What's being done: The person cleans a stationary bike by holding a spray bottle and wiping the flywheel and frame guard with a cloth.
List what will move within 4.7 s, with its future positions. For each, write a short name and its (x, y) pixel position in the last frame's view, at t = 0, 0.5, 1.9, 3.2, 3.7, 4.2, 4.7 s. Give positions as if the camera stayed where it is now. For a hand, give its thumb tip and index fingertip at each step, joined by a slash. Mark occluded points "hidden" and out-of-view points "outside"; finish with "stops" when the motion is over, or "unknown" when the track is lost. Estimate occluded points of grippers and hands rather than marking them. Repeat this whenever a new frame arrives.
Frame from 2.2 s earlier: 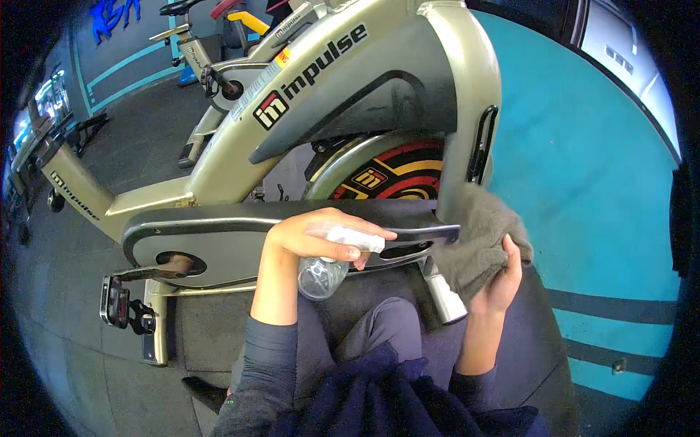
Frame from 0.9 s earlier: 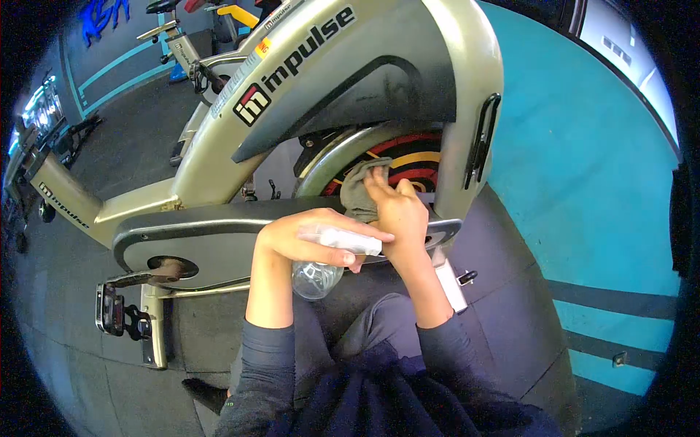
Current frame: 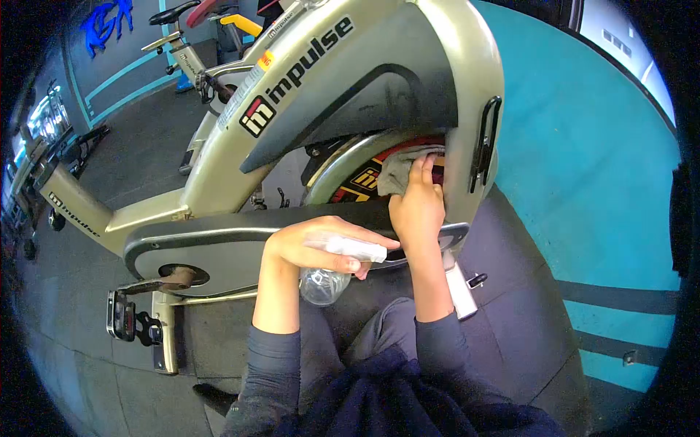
clear spray bottle with white trigger: (327, 274) (333, 275) (337, 276) (393, 343) (356, 335) (336, 314) (333, 307)
gray cleaning cloth: (405, 170) (365, 193) (407, 176) hidden (410, 289) (374, 195) (391, 176)
black, red and yellow bike flywheel: (377, 190) (377, 190) (377, 190) (377, 190) (377, 190) (417, 172) (365, 186)
left hand: (355, 272)/(393, 248) (357, 272)/(392, 246) (355, 271)/(393, 243) (418, 322)/(420, 276) (359, 321)/(366, 291) (342, 300)/(341, 273) (340, 294)/(337, 263)
right hand: (402, 195)/(423, 158) (373, 214)/(373, 180) (406, 200)/(421, 162) (384, 333)/(363, 326) (401, 297)/(403, 276) (388, 217)/(369, 182) (405, 208)/(398, 160)

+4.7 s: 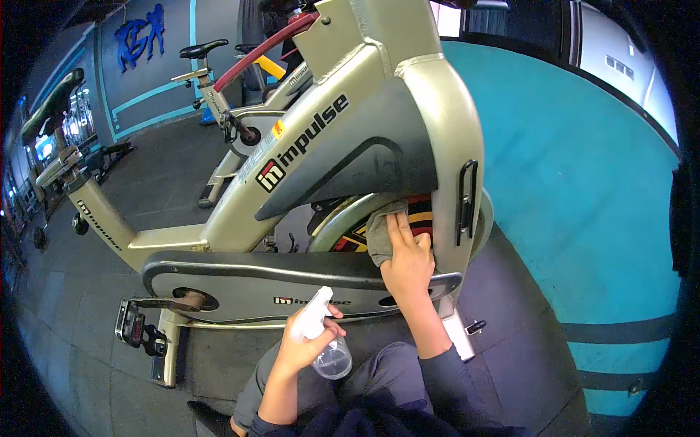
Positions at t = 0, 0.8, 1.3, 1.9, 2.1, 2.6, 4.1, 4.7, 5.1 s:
clear spray bottle with white trigger: (326, 341) (335, 343) (346, 331) (318, 333) (303, 326) (319, 298) (312, 305) stops
gray cleaning cloth: (386, 229) (390, 276) (392, 279) (396, 258) (389, 227) (361, 241) (395, 223) (401, 223) (372, 230)
black, red and yellow bike flywheel: (364, 237) (406, 237) stops
left hand: (333, 330)/(333, 303) (347, 332)/(349, 310) (358, 319)/(357, 298) (335, 318)/(337, 277) (324, 306)/(338, 263) (328, 278)/(342, 238) (329, 283)/(349, 247) stops
right hand: (398, 258)/(393, 215) (397, 303)/(393, 268) (397, 310)/(396, 269) (397, 269)/(409, 231) (390, 251)/(401, 209) (372, 272)/(366, 231) (393, 248)/(414, 212) (396, 247)/(421, 210) (370, 256)/(394, 221)

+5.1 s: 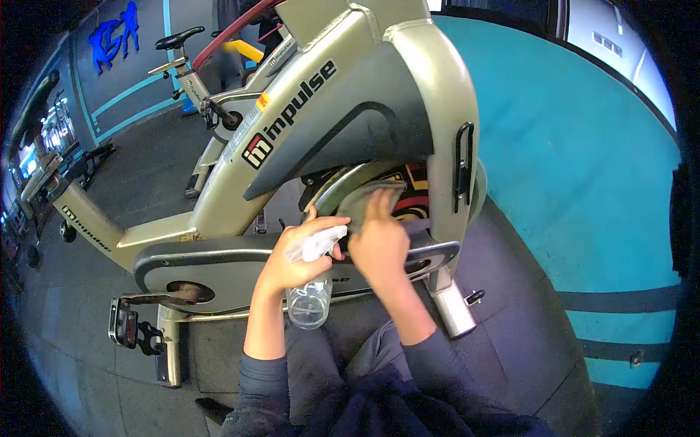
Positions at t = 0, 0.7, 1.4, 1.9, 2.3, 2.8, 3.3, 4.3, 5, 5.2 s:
gray cleaning cloth: (365, 202) (394, 184) (362, 203) (395, 191) (347, 211) (371, 208) (351, 220) (369, 213) (373, 206) (389, 194)
right hand: (366, 229)/(387, 191) (395, 204)/(426, 173) (360, 233)/(381, 190) (397, 216)/(417, 173) (342, 239)/(344, 224) (381, 234)/(378, 195) (360, 248)/(354, 219) (385, 233)/(381, 198) (379, 236)/(383, 192) (393, 220)/(404, 178)

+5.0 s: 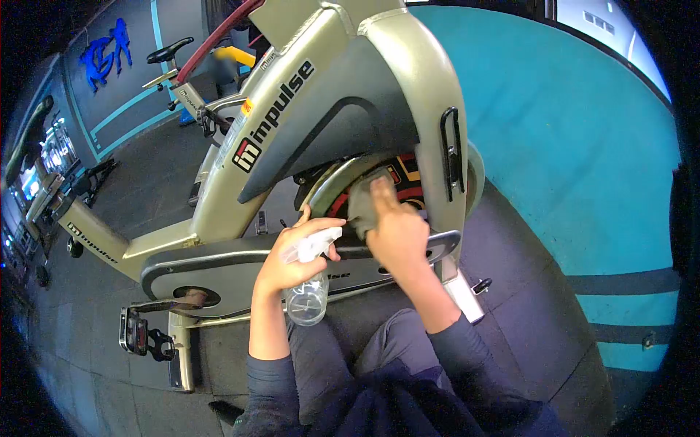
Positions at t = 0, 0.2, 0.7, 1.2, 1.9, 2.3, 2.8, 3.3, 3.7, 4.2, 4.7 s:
clear spray bottle with white trigger: (306, 282) (308, 282) (311, 281) (307, 281) (308, 281) (307, 281) (306, 281) (303, 290) (331, 310) (387, 372) (390, 354)
gray cleaning cloth: (367, 200) (382, 187) (350, 205) (390, 185) (390, 186) (357, 201) (395, 195) (384, 256) (442, 312) (443, 333) (384, 300)
left hand: (323, 262)/(343, 223) (323, 262)/(343, 223) (320, 264)/(341, 224) (323, 265)/(341, 223) (319, 264)/(342, 225) (319, 262)/(341, 223) (321, 263)/(343, 225) (321, 263)/(339, 225) (350, 304)/(351, 246) (407, 369)/(429, 338) (405, 339)/(406, 302)
right hand: (375, 230)/(376, 186) (388, 212)/(396, 170) (356, 233)/(349, 200) (395, 210)/(406, 174) (390, 210)/(405, 172) (356, 220)/(385, 188) (386, 206)/(418, 185) (384, 254)/(382, 231) (449, 313)/(445, 299) (451, 335)/(436, 296) (405, 365)/(416, 323)

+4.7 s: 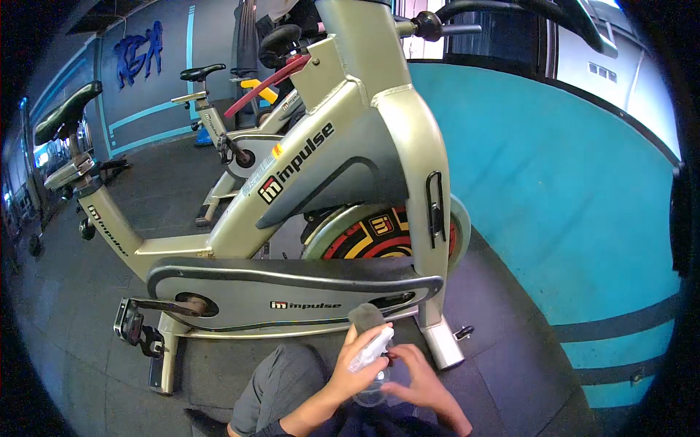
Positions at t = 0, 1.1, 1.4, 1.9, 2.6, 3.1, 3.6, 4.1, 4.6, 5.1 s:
clear spray bottle with white trigger: (370, 374) (404, 362) (409, 365) (388, 363) (388, 360) (395, 363) (386, 359) (389, 362) (402, 359) (389, 354)
gray cleaning cloth: (369, 324) (357, 338) (363, 333) (306, 291) (375, 235) (383, 237) (369, 242) (383, 237) (368, 237) (388, 227)
left hand: (384, 360)/(388, 327) (360, 337)/(356, 303) (364, 332)/(348, 295) (305, 302)/(278, 282) (370, 254)/(388, 231) (382, 257)/(398, 240) (365, 266)/(375, 247) (385, 256)/(392, 243) (364, 262)/(374, 244) (392, 251)/(402, 237)
right hand: (383, 387)/(396, 350) (389, 379)/(408, 351) (399, 365)/(411, 346) (378, 370)/(383, 360) (380, 367)/(385, 356) (383, 366)/(390, 357) (374, 368)/(382, 358) (379, 369)/(388, 352) (401, 358)/(405, 344) (378, 344)/(389, 346)

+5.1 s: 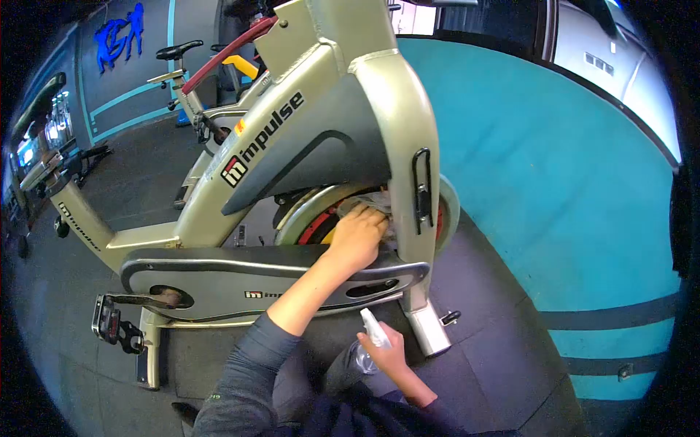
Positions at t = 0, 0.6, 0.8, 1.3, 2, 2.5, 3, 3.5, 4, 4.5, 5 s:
gray cleaning cloth: (369, 209) (355, 211) (368, 203) (325, 228) (369, 223) (349, 216) (368, 214) (354, 218) (359, 227) (353, 230) (345, 226)
black, red and yellow bike flywheel: (324, 229) (324, 229) (324, 231) (374, 226) (336, 229) (375, 228) stops
left hand: (373, 236)/(384, 221) (358, 242)/(366, 219) (381, 230)/(388, 214) (335, 256)/(333, 244) (386, 251)/(385, 243) (359, 243)/(365, 220) (382, 240)/(385, 227) (368, 244)/(372, 222) (374, 251)/(374, 237) (369, 251)/(370, 231) (359, 247)/(360, 234)
right hand: (359, 336)/(371, 337) (365, 353)/(373, 349) (352, 360)/(364, 354) (370, 354)/(376, 348) stops

